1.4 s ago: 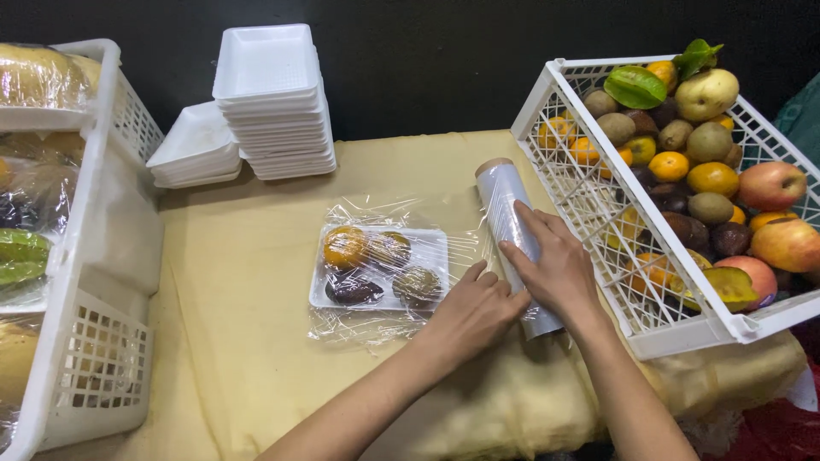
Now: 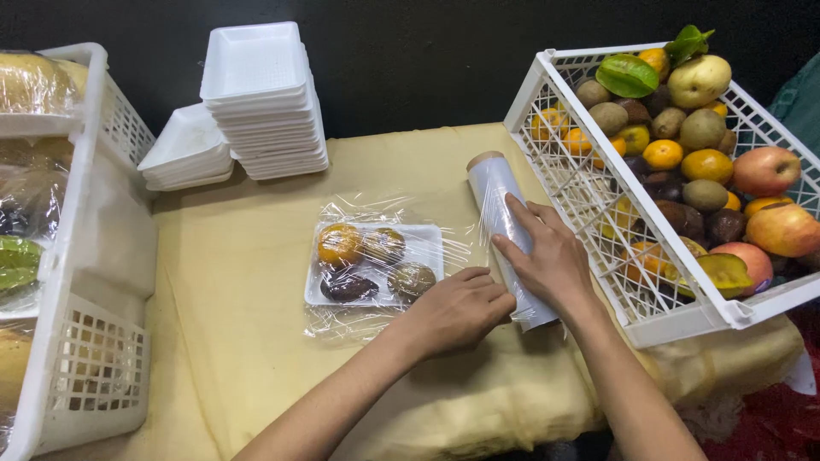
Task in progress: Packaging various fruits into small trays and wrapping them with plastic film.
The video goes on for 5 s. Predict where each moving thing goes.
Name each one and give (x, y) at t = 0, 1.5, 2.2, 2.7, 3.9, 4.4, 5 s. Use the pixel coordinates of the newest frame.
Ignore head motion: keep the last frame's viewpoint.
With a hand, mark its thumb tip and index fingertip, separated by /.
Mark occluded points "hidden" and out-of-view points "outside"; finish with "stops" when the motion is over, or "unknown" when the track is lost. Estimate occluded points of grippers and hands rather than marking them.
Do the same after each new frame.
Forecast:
left hand: (504, 314)/(498, 308) (515, 320)/(512, 317) (517, 321)/(517, 321) (489, 307)/(493, 274) (495, 252)/(495, 224) (446, 212)/(455, 206) (476, 205)/(489, 198)

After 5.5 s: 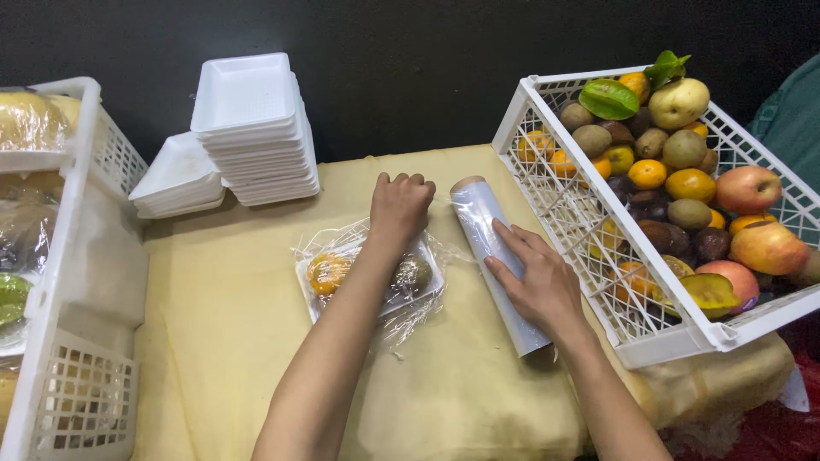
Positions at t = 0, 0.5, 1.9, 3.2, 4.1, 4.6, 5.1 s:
film-covered tray of mixed fruit: (369, 274) (369, 272) (370, 276) (370, 299) (374, 310) stops
roll of plastic film: (502, 265) (505, 265) (547, 258) (558, 263) stops
left hand: (418, 203)/(427, 197) (453, 202)/(457, 197) (409, 200)/(395, 204) (416, 197)/(411, 199) (411, 205)/(419, 180) (413, 201)/(402, 190) (323, 263)/(326, 258)
right hand: (492, 261)/(494, 222) (490, 259)/(494, 221) (510, 247)/(499, 231) (468, 264)/(466, 258) (458, 271)/(460, 228) (408, 295)/(436, 232) (417, 284)/(427, 229)

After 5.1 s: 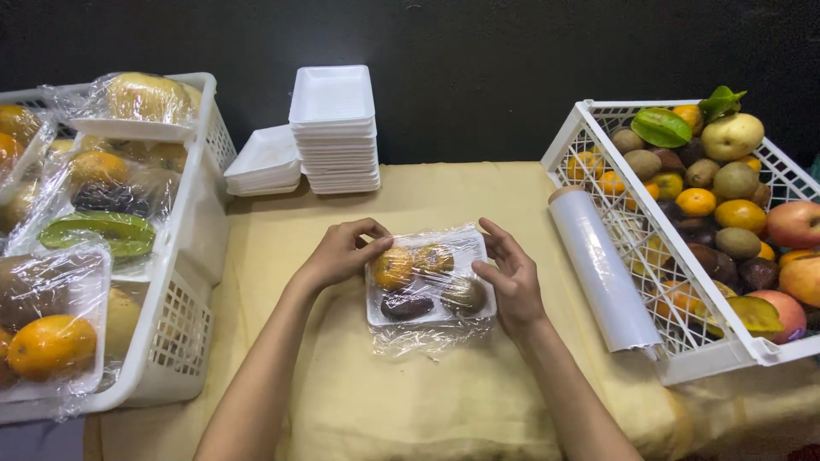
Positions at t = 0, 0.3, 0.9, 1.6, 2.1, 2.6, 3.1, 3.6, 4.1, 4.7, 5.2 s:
film-covered tray of mixed fruit: (429, 278) (430, 283) (428, 292) (423, 291) (450, 250) (458, 250) (447, 258) (438, 301) (441, 293) (439, 300) (440, 306)
left hand: (389, 240)/(390, 238) (388, 220)/(387, 230) (387, 247)/(409, 245) (397, 237)/(411, 241) (386, 226)/(381, 228) (404, 224)/(407, 243) (409, 213)/(408, 231) (437, 252)/(432, 248) (419, 245)/(413, 256) (400, 257)/(421, 259) (394, 261)/(416, 265)
right hand: (471, 267)/(484, 220) (466, 236)/(475, 214) (480, 248)/(468, 228) (405, 296)/(411, 239) (461, 221)/(484, 207) (474, 221)/(489, 217) (479, 237)/(525, 192) (469, 232)/(470, 240) (485, 235)/(477, 219) (491, 257)/(468, 240) (478, 265)/(467, 246)

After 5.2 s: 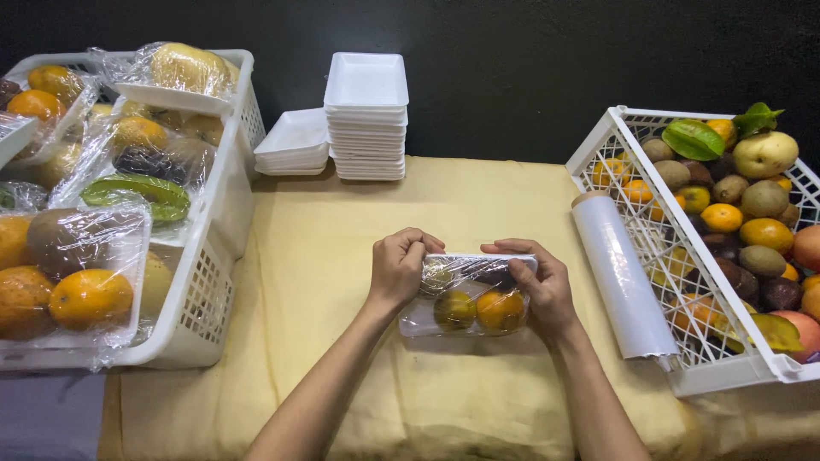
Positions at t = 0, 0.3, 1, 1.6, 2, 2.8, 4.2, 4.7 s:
film-covered tray of mixed fruit: (466, 296) (463, 294) (389, 229) outside outside outside outside outside
left hand: (420, 249)/(442, 255) (418, 238)/(439, 246) (379, 262)/(334, 228) outside outside outside outside (339, 115)/(344, 106)
right hand: (506, 260)/(495, 241) (514, 241)/(499, 246) (497, 220)/(451, 219) (464, 245)/(441, 245) (459, 246)/(440, 245) (451, 256)/(438, 249) (451, 253)/(439, 243) (470, 249)/(459, 238)

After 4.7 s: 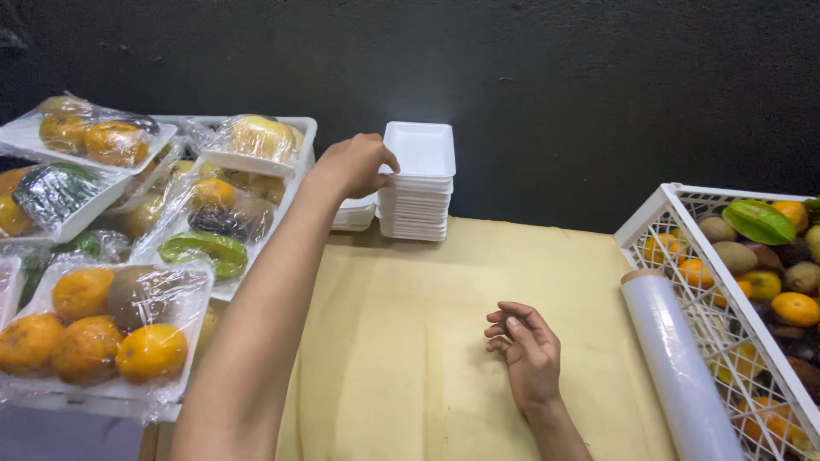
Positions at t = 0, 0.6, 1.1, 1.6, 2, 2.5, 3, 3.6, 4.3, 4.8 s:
white foam tray: (418, 150) (436, 130) (490, 283) (482, 360) (494, 354) (501, 365) stops
round brown fruit: (734, 257) (734, 257) (734, 257) (734, 257) (734, 257) (734, 257) (734, 257) (737, 260) (670, 222) (513, 294)
left hand: (390, 183)/(395, 174) (387, 146)/(397, 142) (423, 266)/(426, 278) (439, 318)/(449, 308) (448, 316)/(459, 303) (454, 318)/(461, 306) (453, 320)/(460, 309) (452, 327)/(466, 308) (444, 301)/(454, 285) (503, 300)/(498, 256)
right hand: (512, 323)/(501, 309) (516, 320)/(506, 307) (597, 305)/(558, 285) (532, 343)/(537, 308) (548, 348)/(552, 317) (668, 411)/(665, 360) (810, 278)/(807, 259) (729, 275)/(735, 249) (652, 245)/(687, 192) (493, 314)/(520, 266)

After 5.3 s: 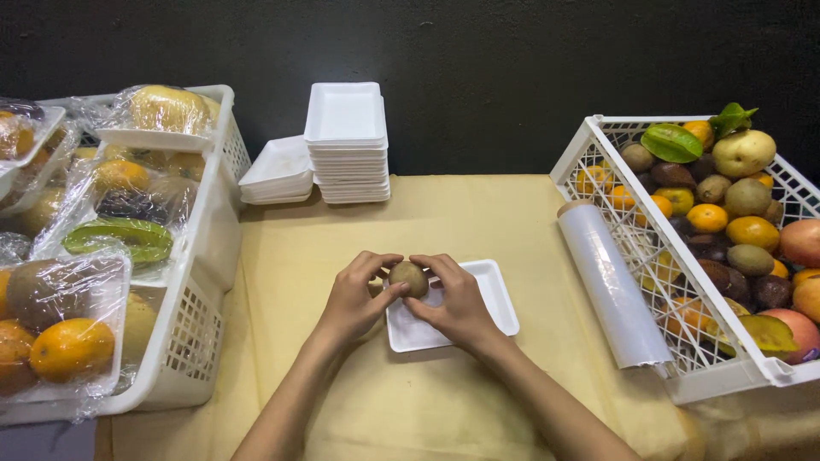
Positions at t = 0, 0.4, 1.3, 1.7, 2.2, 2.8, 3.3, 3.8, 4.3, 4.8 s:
oval brown fruit: (750, 259) (750, 259) (750, 259) (750, 259) (762, 251) (669, 209) (495, 260) (429, 316) (416, 328) (421, 329)
left hand: (406, 288)/(403, 259) (406, 296)/(405, 267) (414, 299)/(411, 268) (416, 295)/(412, 260) (479, 269)/(480, 234) (566, 248)/(569, 213) (497, 288)/(475, 214) (418, 300)/(421, 268) (410, 324)/(415, 308) (415, 334)/(428, 309)
right hand: (406, 303)/(410, 259) (410, 310)/(408, 267) (756, 220)/(771, 187) (749, 246)/(786, 213) (741, 247)/(789, 214) (651, 244)/(671, 173) (493, 290)/(497, 231) (433, 339)/(429, 297) (424, 347)/(424, 322) (445, 354)/(438, 324)

